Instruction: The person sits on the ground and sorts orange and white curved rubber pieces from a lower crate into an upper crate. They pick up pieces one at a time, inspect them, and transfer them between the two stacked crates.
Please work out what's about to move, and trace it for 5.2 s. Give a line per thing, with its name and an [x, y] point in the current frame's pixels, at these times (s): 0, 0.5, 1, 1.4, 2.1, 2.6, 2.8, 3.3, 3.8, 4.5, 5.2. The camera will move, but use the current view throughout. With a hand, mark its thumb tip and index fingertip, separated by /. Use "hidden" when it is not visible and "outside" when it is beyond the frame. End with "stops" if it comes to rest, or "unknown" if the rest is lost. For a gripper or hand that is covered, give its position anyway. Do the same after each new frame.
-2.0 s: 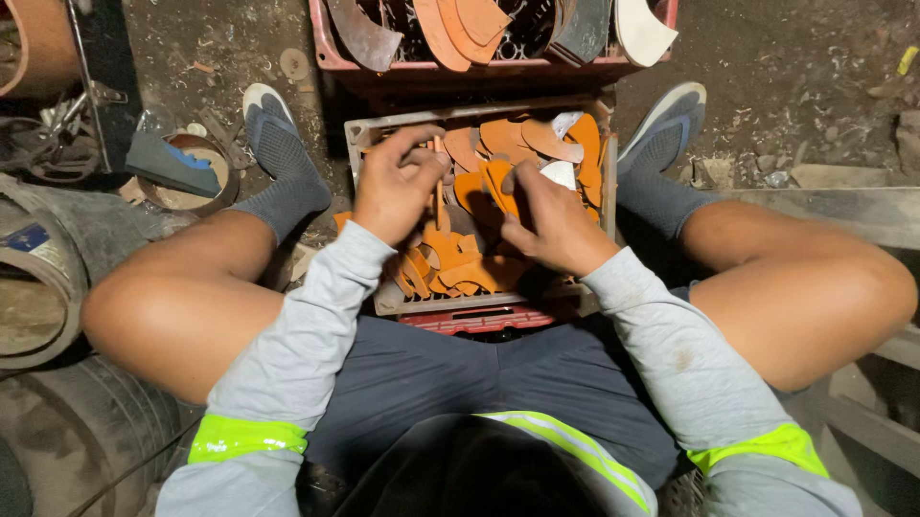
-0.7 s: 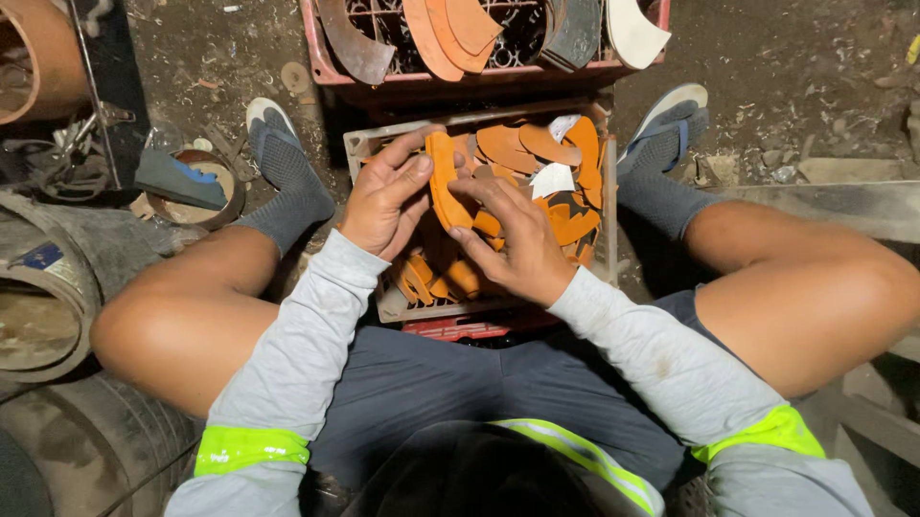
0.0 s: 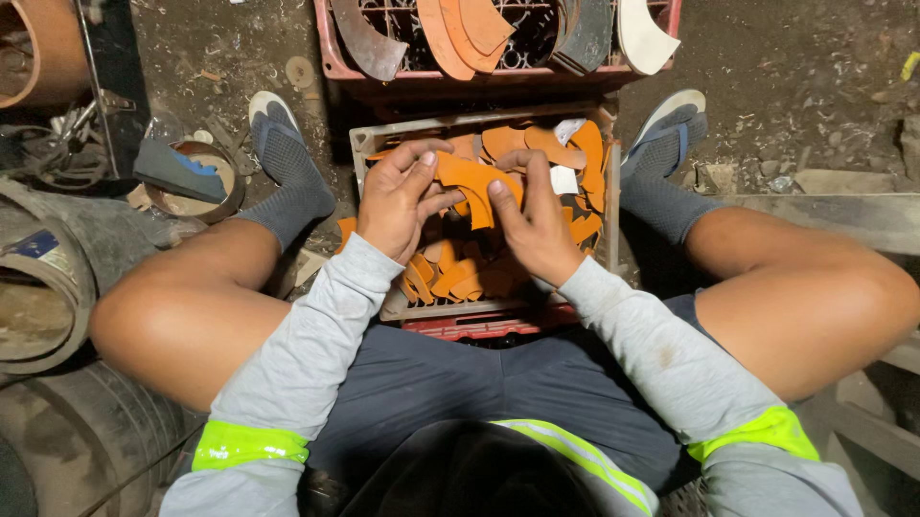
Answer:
orange curved rubber piece: [471, 198] [448, 186] [445, 197] [354, 159] [377, 186] [480, 229] [470, 223] [463, 229] [462, 224] hidden hidden
orange curved rubber piece: [486, 177] [459, 195] [460, 200] hidden hidden hidden hidden hidden hidden hidden hidden
orange curved rubber piece stack: hidden hidden hidden hidden [430, 226] [491, 222] [481, 199] [477, 196] [481, 190] [527, 217] [484, 177]
left hand: [430, 154]/[448, 147] [421, 158]/[445, 129] [421, 150]/[435, 132] [334, 121]/[338, 89] [378, 156]/[386, 132] [474, 189]/[486, 169] [463, 176]/[469, 159] [453, 175]/[467, 160] [452, 175]/[461, 161] [459, 241]/[475, 200] [481, 193]/[487, 185]
right hand: [497, 183]/[506, 166] [465, 239]/[466, 198] [471, 232]/[471, 196] [465, 224]/[469, 211] [441, 198]/[438, 193] [490, 186]/[495, 188] [485, 224]/[479, 195] [483, 225]/[478, 188] [491, 223]/[488, 189] [534, 238]/[549, 212] [485, 221]/[497, 183]

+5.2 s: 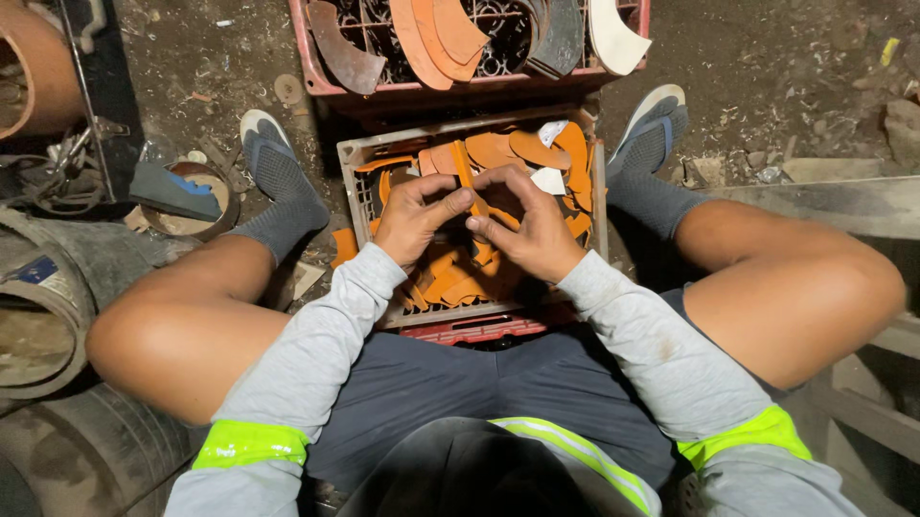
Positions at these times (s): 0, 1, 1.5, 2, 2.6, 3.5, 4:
orange curved rubber piece stack: [467, 180] [456, 193] [467, 181] [457, 192] [456, 187] [608, 14] [616, 35]
left hand: [466, 196]/[471, 187] [421, 159]/[444, 147] [417, 157]/[432, 142] [426, 163]/[441, 146] [446, 176]/[452, 139] [463, 199]/[467, 181] [426, 180]/[418, 157]
right hand: [470, 223]/[480, 184] [466, 242]/[470, 201] [496, 203]/[475, 179] [474, 245]/[473, 201] [464, 235]/[468, 192] [616, 66]/[629, 36] [645, 85]/[651, 72]

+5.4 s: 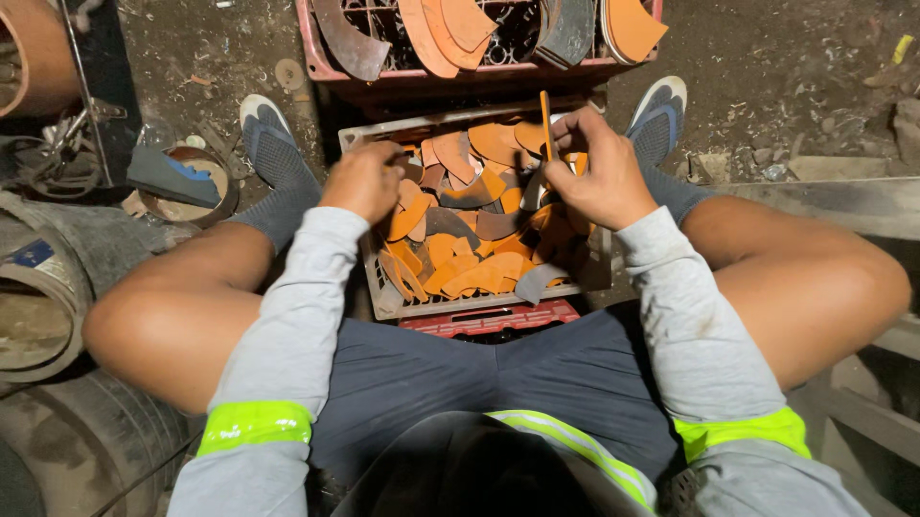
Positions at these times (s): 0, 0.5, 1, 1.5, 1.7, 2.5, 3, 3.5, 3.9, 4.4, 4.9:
orange curved rubber piece: [546, 126] [540, 144] [527, 175] hidden hidden hidden hidden hidden hidden hidden hidden
orange curved rubber piece: hidden hidden [421, 174] [329, 141] [337, 149] [398, 175] hidden hidden hidden hidden hidden
brown curved rubber piece: hidden hidden hidden hidden hidden [521, 160] [598, 153] [576, 156] [588, 145] [561, 171] [519, 247]
left hand: [399, 170]/[396, 147] [402, 193]/[419, 172] [420, 165]/[406, 166] [331, 115]/[323, 75] [338, 123]/[345, 86] [416, 182]/[407, 161] [474, 161]/[435, 143] [495, 190]/[467, 165] [446, 173]/[443, 149] [411, 210]/[419, 197] [450, 183]/[446, 146]
right hand: [554, 160]/[563, 131] [575, 157]/[535, 150] [553, 169]/[558, 141] [467, 218]/[465, 199] [423, 192]/[417, 180] [529, 190]/[531, 173] [610, 173]/[622, 159] [589, 175]/[606, 166] [604, 165]/[628, 161] [585, 190]/[595, 177] [543, 238]/[535, 226]

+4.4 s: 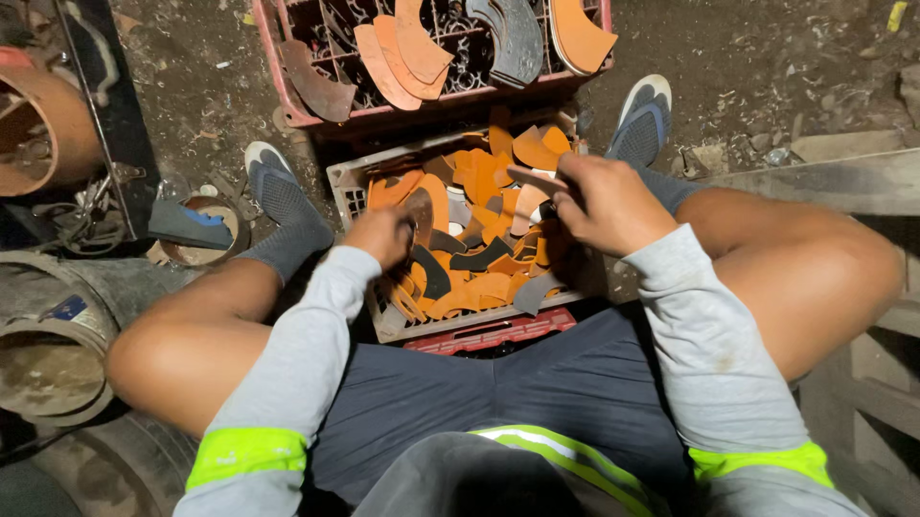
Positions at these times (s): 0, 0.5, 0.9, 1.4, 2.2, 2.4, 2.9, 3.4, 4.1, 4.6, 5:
brown curved rubber piece: [538, 181] [511, 258] [467, 258] stops
orange curved rubber piece: hidden hidden hidden [418, 195] [443, 182] [443, 190] [466, 189] [460, 197] [464, 190] hidden hidden
orange curved rubber piece: hidden hidden hidden hidden [504, 179] [459, 182] [479, 183] [471, 186] hidden hidden hidden
left hand: [405, 231]/[412, 219] [440, 202]/[432, 167] [438, 208]/[433, 187] [400, 222]/[381, 213] [442, 216]/[430, 210] [455, 221]/[445, 207] [476, 236]/[452, 207] [446, 200]/[439, 181] [378, 216]/[378, 209] [421, 221]/[407, 207] [399, 232]/[403, 198]
right hand: [560, 198]/[568, 184] [530, 248]/[523, 236] [475, 201]/[507, 177] [460, 202]/[478, 162] [517, 192]/[531, 178] [480, 231]/[483, 209] [481, 200]/[486, 163] [474, 206]/[476, 181] [512, 215]/[518, 205] [518, 217]/[523, 206] [519, 215]/[524, 205]

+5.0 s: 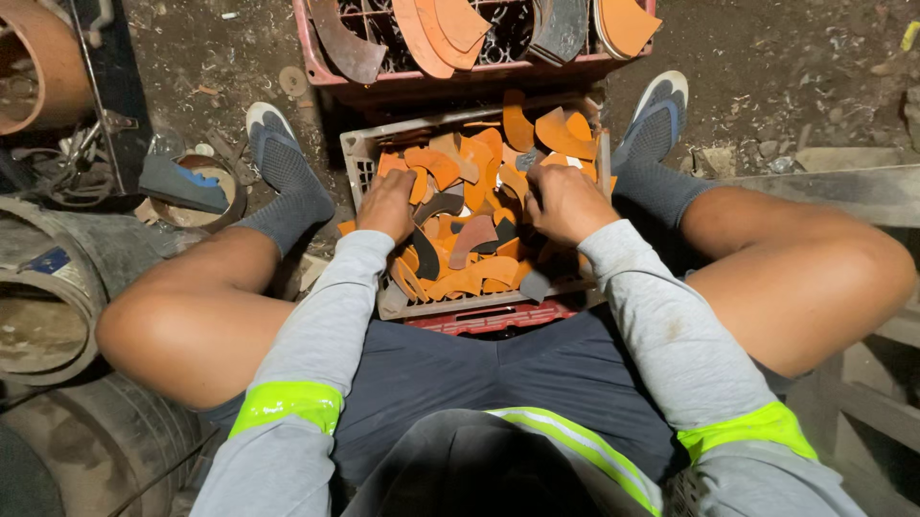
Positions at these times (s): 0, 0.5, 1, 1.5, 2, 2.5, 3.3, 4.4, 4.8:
orange curved rubber piece: hidden hidden [501, 163] [488, 162] [496, 148] [505, 199] [524, 176] [473, 195] hidden
orange curved rubber piece: hidden hidden hidden hidden hidden hidden hidden [458, 178] [383, 182]
left hand: [402, 209]/[409, 175] [427, 215]/[409, 184] [482, 199]/[475, 175] [491, 212]/[481, 171] [490, 207]/[489, 168] [448, 193]/[452, 164] [470, 177]/[461, 164] [449, 156]/[456, 135] [364, 153]/[366, 133]
right hand: [530, 198]/[535, 188] [527, 198]/[530, 172] [498, 180]/[506, 160] [503, 178]/[496, 163] [495, 179]/[492, 165] [515, 216]/[512, 188] [540, 177]/[548, 166] [470, 227]/[476, 185] [465, 254]/[481, 223]

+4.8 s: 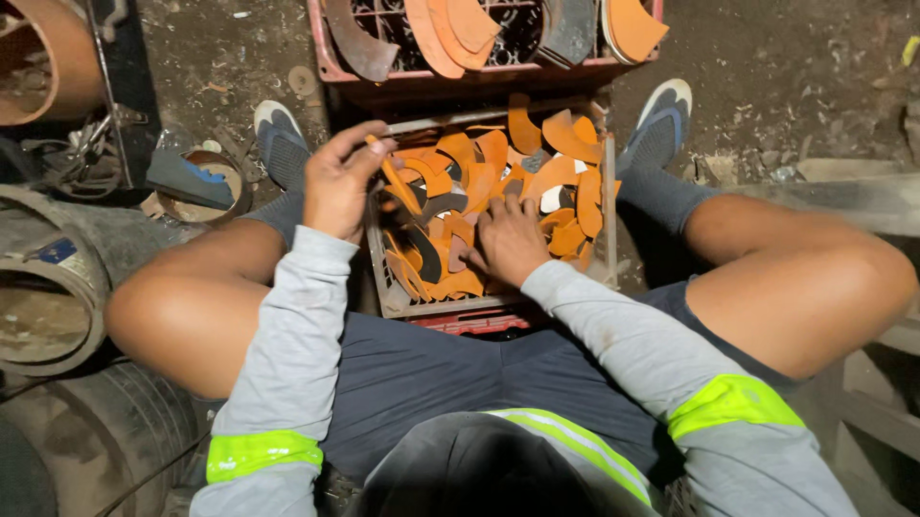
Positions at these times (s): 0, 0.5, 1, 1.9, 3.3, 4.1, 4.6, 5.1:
orange curved rubber piece: [397, 180] [390, 190] [372, 190] hidden hidden hidden hidden hidden
orange curved rubber piece: hidden hidden hidden hidden [501, 153] [503, 158] [470, 202] [473, 191]
left hand: [379, 149]/[381, 130] [395, 153]/[399, 139] [369, 149]/[369, 136] [406, 172]/[404, 170] [494, 204]/[486, 188] [423, 251]/[441, 234] [460, 223]/[464, 200] [448, 164]/[455, 145]
right hand: [474, 253]/[490, 223] [468, 251]/[465, 217] [483, 235]/[482, 214] [535, 201]/[531, 180] [510, 184]/[513, 143] [510, 183]/[518, 162] [477, 211]/[473, 198] [473, 214]/[480, 176]

